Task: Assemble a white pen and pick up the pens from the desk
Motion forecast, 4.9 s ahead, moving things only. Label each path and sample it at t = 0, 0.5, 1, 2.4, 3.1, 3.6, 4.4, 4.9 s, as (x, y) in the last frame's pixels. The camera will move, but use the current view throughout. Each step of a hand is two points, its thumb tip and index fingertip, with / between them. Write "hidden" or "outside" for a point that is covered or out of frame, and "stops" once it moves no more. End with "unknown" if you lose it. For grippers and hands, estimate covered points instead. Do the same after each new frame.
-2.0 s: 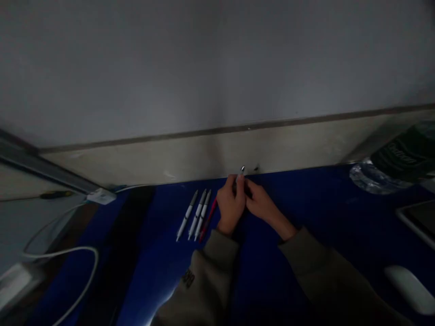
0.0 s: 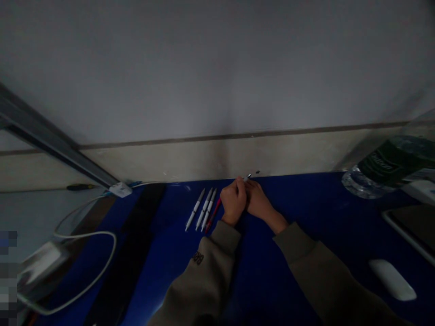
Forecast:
white pen: (242, 183) (242, 186) (242, 198) (234, 213) (244, 217) (235, 210) stops
pen grip and tip section: (247, 177) (252, 180) (260, 191) (274, 199) (268, 197) (273, 192) (288, 175) (288, 175)
left hand: (240, 179)/(245, 190) (245, 181)/(246, 191) (257, 191)/(251, 197) (256, 203)/(245, 210) (269, 216)/(265, 216) (255, 205)/(248, 207) (254, 205)/(246, 203) (260, 207)/(251, 209)
right hand: (239, 195)/(233, 187) (257, 176)/(250, 189) (263, 187)/(263, 199) (274, 205)/(274, 199) (267, 202)/(262, 199) (274, 199)/(269, 190) (274, 196)/(272, 185) (272, 195)/(264, 186)

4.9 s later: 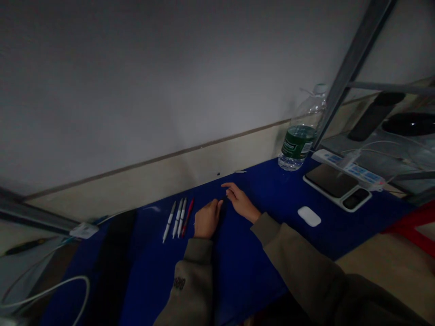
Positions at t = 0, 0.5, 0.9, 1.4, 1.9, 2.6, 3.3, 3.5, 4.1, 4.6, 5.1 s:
white pen: (205, 215) (206, 216) (207, 217) (208, 218) (207, 217) (208, 216) (212, 211) (215, 206) stops
pen grip and tip section: (240, 171) (240, 171) (240, 171) (238, 180) (234, 190) (226, 194) (226, 193) (225, 193) (222, 196) (223, 198) (224, 200)
right hand: (228, 191)/(222, 186) (230, 188)/(223, 185) (228, 196)/(223, 189) (239, 182)/(239, 174) (233, 189)/(233, 186) (227, 190)/(225, 191) (223, 193)/(226, 193) (222, 195)/(224, 197) (221, 196)/(222, 199) (223, 194)/(227, 202) (224, 194)/(227, 206)

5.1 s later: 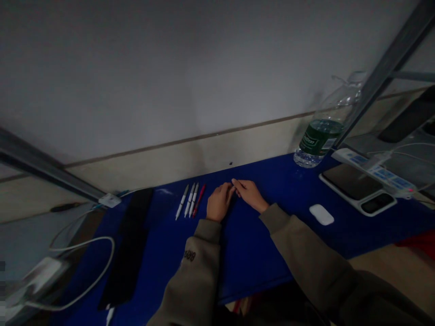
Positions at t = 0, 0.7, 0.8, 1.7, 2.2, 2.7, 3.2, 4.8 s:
white pen: (227, 191) (226, 193) (226, 194) (221, 197) (219, 197) (217, 198) stops
left hand: (234, 190)/(232, 189) (236, 192)/(235, 190) (234, 190)/(232, 191) (234, 191)/(230, 193) (231, 189)/(229, 193) (229, 188)/(226, 192) (226, 188)/(223, 192) (226, 190)/(224, 195)
right hand: (234, 181)/(236, 193) (234, 183)/(231, 180) (234, 183)/(231, 179) (233, 186)/(229, 181) (232, 187)/(227, 182) (230, 188)/(225, 183) (230, 190)/(224, 183) (227, 188)/(222, 180)

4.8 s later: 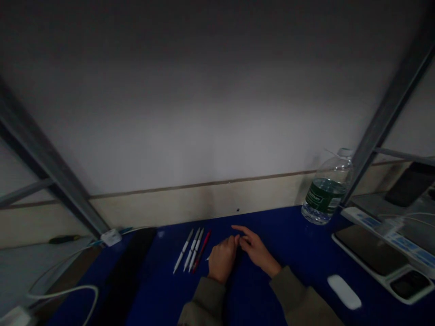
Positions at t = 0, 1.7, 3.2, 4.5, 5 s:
white pen: (224, 247) (250, 238) (229, 263) (277, 239) (277, 242)
pen grip and tip section: (241, 236) (259, 227) hidden hidden hidden
bunch of white and red pens: (192, 251) (192, 251) (199, 246) (209, 242) (210, 242)
right hand: (238, 239)/(233, 228) (258, 221)/(253, 227) (231, 265)/(220, 261) (288, 220)/(287, 231) (288, 223)/(288, 231)

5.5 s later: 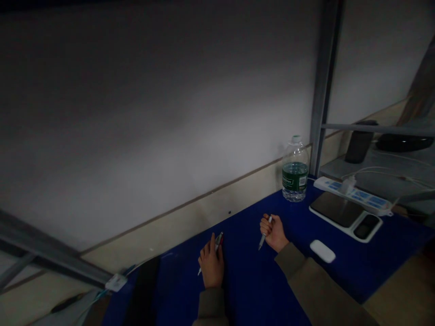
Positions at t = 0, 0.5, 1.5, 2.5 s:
white pen: (265, 233) (264, 235) (269, 241) (267, 235)
bunch of white and red pens: (213, 252) (212, 251) (211, 259) (213, 264)
left hand: (219, 247)/(214, 234) (217, 248)/(212, 237) (218, 267)/(216, 251) (222, 270)/(215, 253)

